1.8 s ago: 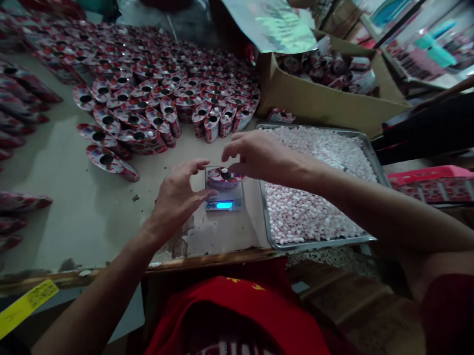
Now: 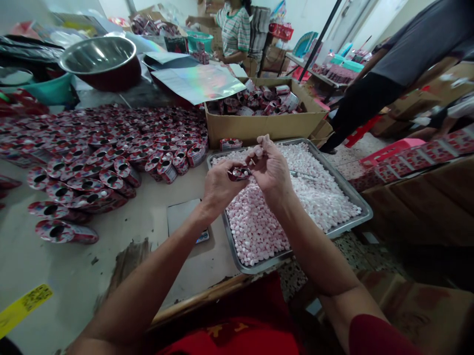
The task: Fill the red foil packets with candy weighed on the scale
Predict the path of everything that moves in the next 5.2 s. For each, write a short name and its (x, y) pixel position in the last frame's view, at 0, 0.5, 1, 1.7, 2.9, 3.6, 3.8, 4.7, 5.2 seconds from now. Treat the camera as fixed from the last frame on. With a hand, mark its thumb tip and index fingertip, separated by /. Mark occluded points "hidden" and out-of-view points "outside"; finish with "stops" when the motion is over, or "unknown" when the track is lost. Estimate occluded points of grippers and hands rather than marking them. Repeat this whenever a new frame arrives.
red foil packet: (239, 173) (183, 206) (177, 215) (180, 216) (180, 215) (187, 203) (205, 192) (182, 217) (182, 217)
left hand: (245, 180)/(244, 167) (197, 212)/(190, 198) (184, 223)/(178, 203) (166, 212)/(163, 209) (188, 202)/(191, 202) (187, 207)/(191, 197) (198, 200)/(209, 191) (178, 226)/(168, 206) (157, 219)/(139, 197)
right hand: (266, 123)/(261, 141) (253, 172)/(253, 163) (216, 182)/(212, 177) (205, 194)/(199, 192) (212, 192)/(212, 190) (208, 192)/(208, 197) (222, 185)/(214, 184) (235, 179)/(238, 177) (206, 188)/(210, 184)

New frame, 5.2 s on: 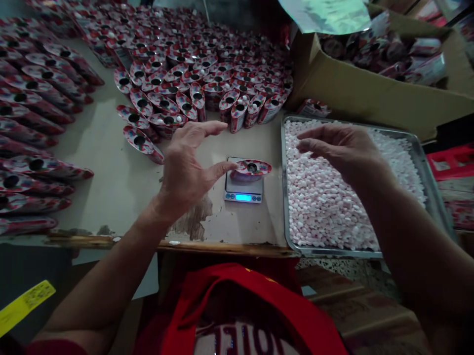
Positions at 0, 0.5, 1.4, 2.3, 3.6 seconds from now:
red foil packet: (250, 170) (250, 170) (298, 163) (249, 171) (250, 171)
handful of pale pink candies: hidden hidden hidden (283, 178) (350, 138)
left hand: (239, 162)/(234, 130) (253, 164)/(260, 141) (288, 169)/(301, 164) (252, 181)/(248, 161) (235, 176)/(226, 140)
right hand: (295, 148)/(294, 146) (297, 178)/(295, 173) (294, 162)/(299, 156) (280, 169)/(277, 160) (351, 143)/(343, 132)

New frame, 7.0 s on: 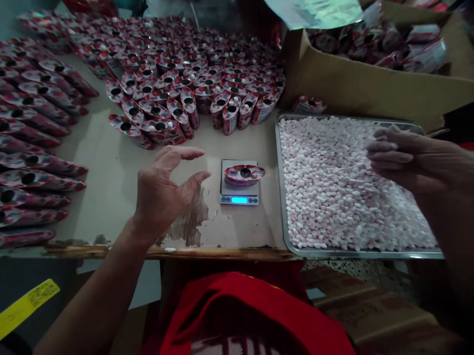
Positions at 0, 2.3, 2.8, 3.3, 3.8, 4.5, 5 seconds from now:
red foil packet: (130, 130) (210, 166) (243, 174) stops
handful of pale pink candies: (384, 150) (302, 154) (307, 158) (296, 169) (270, 153) (253, 162) (306, 147)
left hand: (209, 171)/(205, 156) (215, 175)/(205, 155) (131, 154)/(127, 140) (119, 161)/(118, 138) (225, 157)/(218, 134) (234, 192)/(236, 153) (230, 190)/(233, 148)
right hand: (382, 135)/(393, 146) (299, 151)/(298, 138) (300, 148)/(303, 146) (284, 161)/(292, 159) (253, 154)/(260, 152) (246, 174)/(245, 174) (289, 137)/(302, 137)

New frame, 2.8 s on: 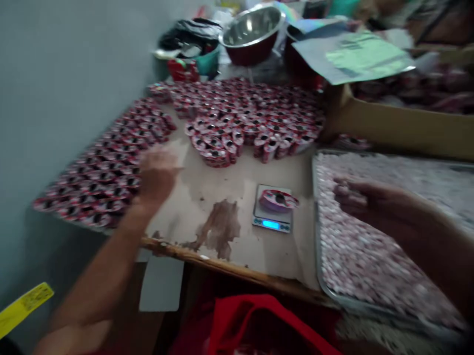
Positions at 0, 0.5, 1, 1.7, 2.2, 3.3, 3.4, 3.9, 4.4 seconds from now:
handful of pale pink candies: (350, 195) (337, 205) (311, 187) (292, 192) (349, 185) hidden hidden (340, 196) hidden
left hand: (196, 172)/(195, 162) (189, 177)/(191, 161) (269, 185)/(266, 166) (269, 215)/(275, 181) (266, 213)/(273, 176) (263, 214)/(271, 179) stops
right hand: (342, 185)/(345, 184) (324, 195)/(333, 194) (294, 185)/(301, 185) (284, 201)/(283, 201) (330, 174)/(344, 175) (279, 193)/(284, 195) (275, 199)/(277, 199) (327, 191)/(330, 179) (281, 192)/(284, 196)

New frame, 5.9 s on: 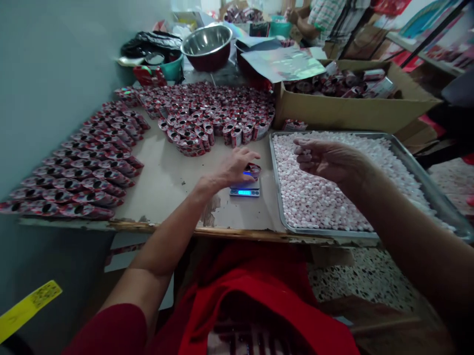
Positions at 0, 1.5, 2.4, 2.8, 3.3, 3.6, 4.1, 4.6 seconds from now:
red foil packet: (191, 147) (245, 171) (247, 167) (247, 166) (248, 167) (283, 137) (257, 164) (310, 140)
left hand: (256, 182)/(262, 165) (193, 176)/(195, 169) (226, 166)/(224, 158) (241, 162)/(238, 161) (242, 165)/(242, 166) (279, 147)/(284, 141) (260, 166)/(261, 159) (303, 146)/(310, 148)
right hand: (300, 153)/(299, 143) (254, 170)/(257, 170) (271, 158)/(266, 151) (264, 157)/(265, 159) (254, 166)/(251, 169) (295, 144)/(291, 145) (303, 146)/(302, 147) (303, 153)/(308, 145)

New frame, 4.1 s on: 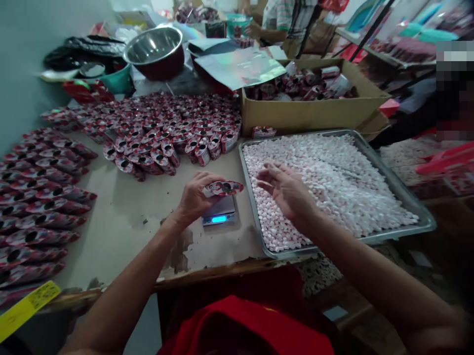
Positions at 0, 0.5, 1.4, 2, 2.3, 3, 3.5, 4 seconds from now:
red foil packet: (223, 189) (273, 158) (216, 194) (210, 194) stops
handful of pale pink candies: hidden (270, 180) (271, 175) (228, 181) (228, 176) (219, 182) hidden hidden
left hand: (228, 190)/(228, 181) (269, 164)/(276, 164) (218, 204)/(212, 184) (177, 189)/(169, 174) (191, 199)/(185, 176) (209, 205)/(209, 184) (205, 203)/(203, 183) (200, 204)/(198, 187)
right hand: (268, 165)/(268, 166) (271, 166)/(275, 159) (267, 165)/(267, 164) (216, 170)/(221, 178) (221, 176)/(222, 175) (206, 185)/(209, 187) (220, 193)/(216, 190) (207, 193)/(213, 192)

